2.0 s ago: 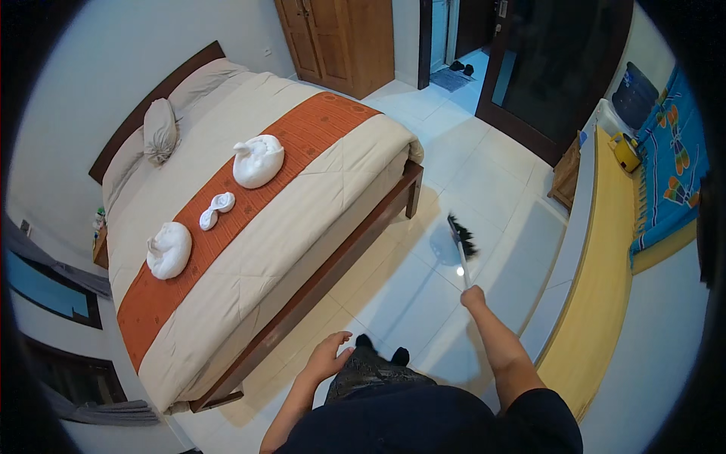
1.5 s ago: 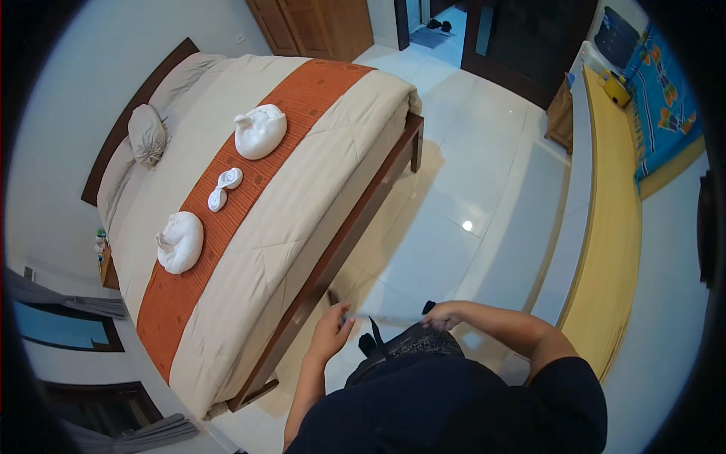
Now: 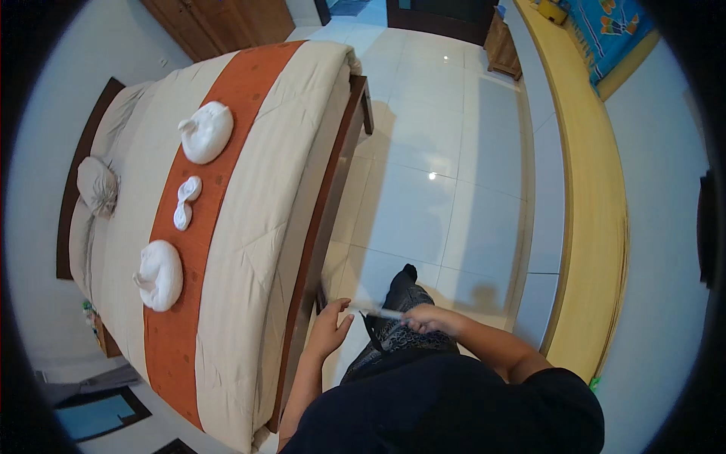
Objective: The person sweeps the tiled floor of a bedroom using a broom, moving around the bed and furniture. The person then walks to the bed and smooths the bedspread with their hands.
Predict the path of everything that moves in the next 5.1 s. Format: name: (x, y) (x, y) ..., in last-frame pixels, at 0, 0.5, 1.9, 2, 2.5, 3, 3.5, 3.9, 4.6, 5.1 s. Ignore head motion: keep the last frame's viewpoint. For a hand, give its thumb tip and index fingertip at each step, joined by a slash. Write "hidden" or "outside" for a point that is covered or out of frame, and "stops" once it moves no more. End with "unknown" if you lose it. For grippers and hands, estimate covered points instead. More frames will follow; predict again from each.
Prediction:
broom with black bristles and gray handle: (372, 311) (409, 235) (438, 239) (439, 229) (463, 323) (490, 330) (502, 196) (514, 284) (447, 136) (513, 195)
left hand: (352, 317)/(347, 302) (350, 259)/(345, 243) (391, 215)/(403, 206) (394, 216)/(407, 207) (409, 217)/(421, 212) (410, 212)/(420, 206) (444, 194)/(451, 188) (447, 168)/(451, 162) (422, 135)/(427, 129) (417, 102)/(422, 98)
right hand: (401, 317)/(403, 323) (464, 225)/(466, 229) (405, 239)/(405, 239) (410, 235)/(410, 238) (422, 366)/(422, 370) (462, 330)/(464, 333) (499, 267)/(501, 274) (501, 294)/(505, 298) (463, 186)/(467, 191) (496, 196)/(501, 200)

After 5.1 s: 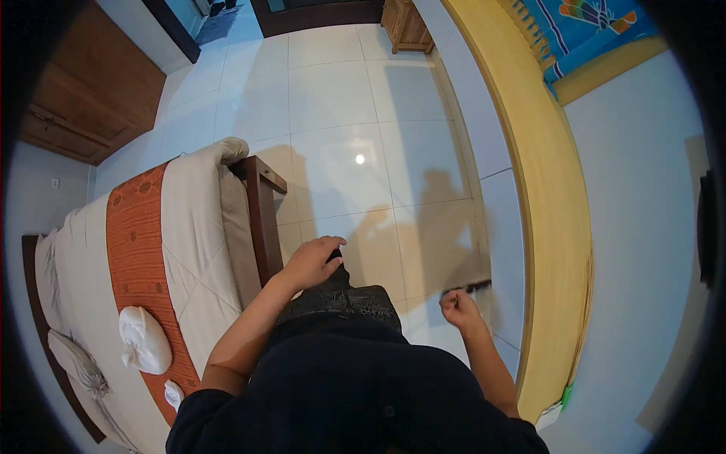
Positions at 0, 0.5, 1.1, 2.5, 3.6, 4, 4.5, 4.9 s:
broom with black bristles and gray handle: (468, 288) (332, 198) (466, 239) (455, 157) (401, 79) (322, 56) (421, 51) (327, 31)
left hand: (339, 260)/(342, 244) (316, 242)/(319, 225) (310, 227)/(312, 211) (352, 117)/(347, 107) (323, 77)/(319, 71) (307, 66)/(303, 61) (291, 61)/(286, 58) (299, 31)/(294, 31)
right hand: (450, 294)/(456, 297) (350, 231)/(354, 234) (465, 258)/(472, 261) (410, 156)/(417, 157) (377, 98)/(381, 96) (376, 62)/(380, 62) (412, 63)/(414, 60) (330, 40)/(334, 39)

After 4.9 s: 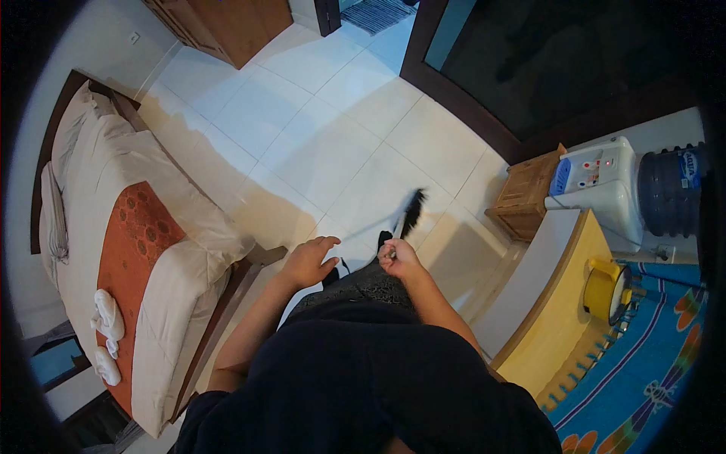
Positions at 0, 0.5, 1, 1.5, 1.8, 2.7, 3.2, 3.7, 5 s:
broom with black bristles and gray handle: (402, 224) (490, 250) (449, 194) (488, 162) (506, 165) (347, 258) (348, 269) (334, 234) (283, 200)
left hand: (336, 259)/(336, 244) (382, 222)/(383, 206) (377, 222)/(375, 206) (370, 214)/(366, 198) (352, 237)/(343, 224) (330, 336)/(317, 329) (327, 356)/(314, 349) (324, 360)/(311, 354) (252, 229)/(241, 223)
right hand: (390, 242)/(395, 247) (501, 274)/(503, 275) (427, 202)/(433, 206) (526, 199)/(522, 199) (494, 178)/(496, 177) (421, 239)/(429, 239) (398, 222)/(392, 225) (398, 209)/(406, 208) (328, 165)/(335, 169)

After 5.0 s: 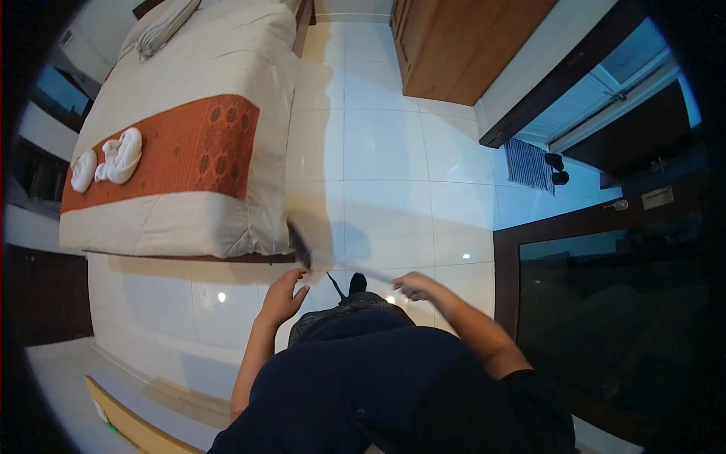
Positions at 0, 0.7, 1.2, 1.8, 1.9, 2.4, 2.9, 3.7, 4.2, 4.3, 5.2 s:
broom with black bristles and gray handle: (340, 266) (404, 184) (333, 210) (349, 136) (318, 142) (365, 121) (378, 87) (420, 97) (326, 78) (318, 79) (327, 58)
left hand: (308, 287)/(304, 272) (317, 237)/(317, 222) (294, 177)/(294, 166) (284, 152)/(284, 143) (288, 145)/(288, 136) (305, 93)/(305, 87) (323, 73)/(323, 68) (329, 53)/(330, 49) (313, 36)/(315, 33) (309, 34)/(310, 31) (296, 23)/(299, 20)
right hand: (394, 281)/(395, 288) (416, 227)/(423, 232) (362, 213)/(362, 221) (376, 172)/(379, 182) (361, 168)/(360, 176) (415, 139)/(415, 145) (401, 112)/(403, 120) (436, 118)/(438, 126) (350, 85)/(348, 90) (340, 84)/(338, 88) (347, 74)/(344, 80)

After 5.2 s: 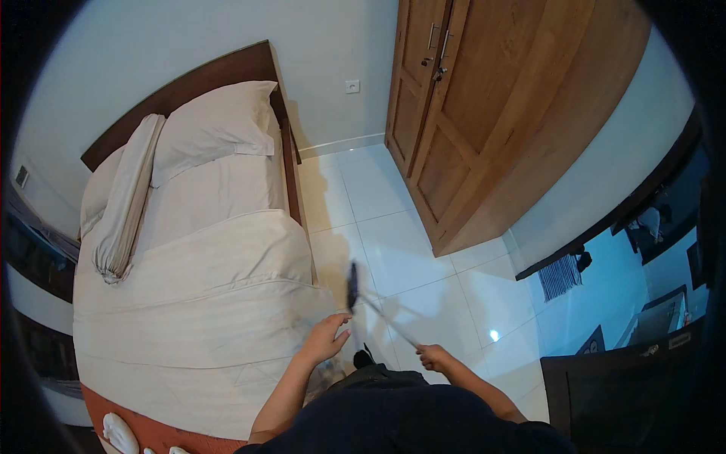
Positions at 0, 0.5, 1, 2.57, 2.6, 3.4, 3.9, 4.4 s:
broom with black bristles and gray handle: (379, 313) (408, 303) (394, 304) (414, 227) (421, 224) (344, 191) (356, 151) (325, 139)
left hand: (349, 332)/(349, 319) (339, 339)/(338, 325) (342, 323)/(340, 310) (364, 208)/(363, 200) (362, 207)/(362, 199) (328, 150)/(329, 145) (315, 132)/(316, 129) (316, 114)/(316, 111)
right hand: (418, 344)/(416, 353) (449, 327)/(449, 335) (423, 336)/(426, 343) (445, 255)/(446, 260) (450, 254)/(452, 259) (380, 204)/(381, 209) (368, 175)/(374, 181) (355, 148)/(357, 149)

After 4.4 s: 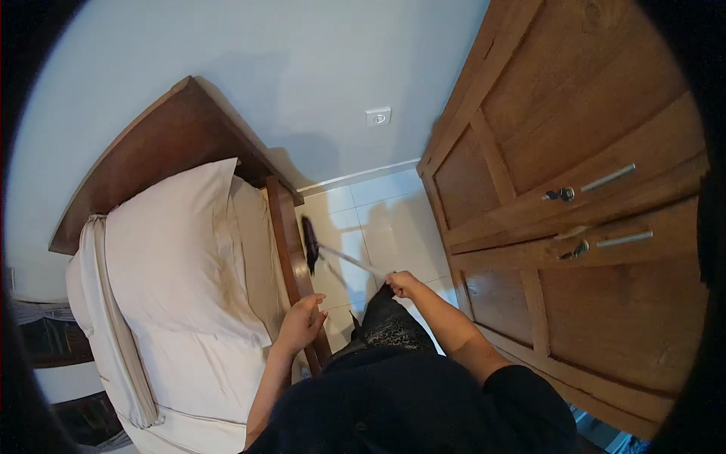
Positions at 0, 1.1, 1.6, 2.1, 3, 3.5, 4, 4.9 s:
broom with black bristles and gray handle: (338, 255) (437, 306) (398, 307) (440, 367) (462, 417) (453, 444) (466, 441) outside
left hand: (325, 313)/(323, 298) (381, 244)/(392, 232) (407, 309)/(422, 306) (432, 366)/(445, 363) (469, 414)/(478, 410) (506, 427)/(511, 427) (521, 421)/(524, 421) (546, 433)/(550, 430)
right hand: (386, 277)/(389, 282) (432, 366)/(429, 370) (378, 354)/(368, 357) (410, 411)/(408, 410) (442, 441)/(439, 443) outside (470, 424)/(469, 427) outside

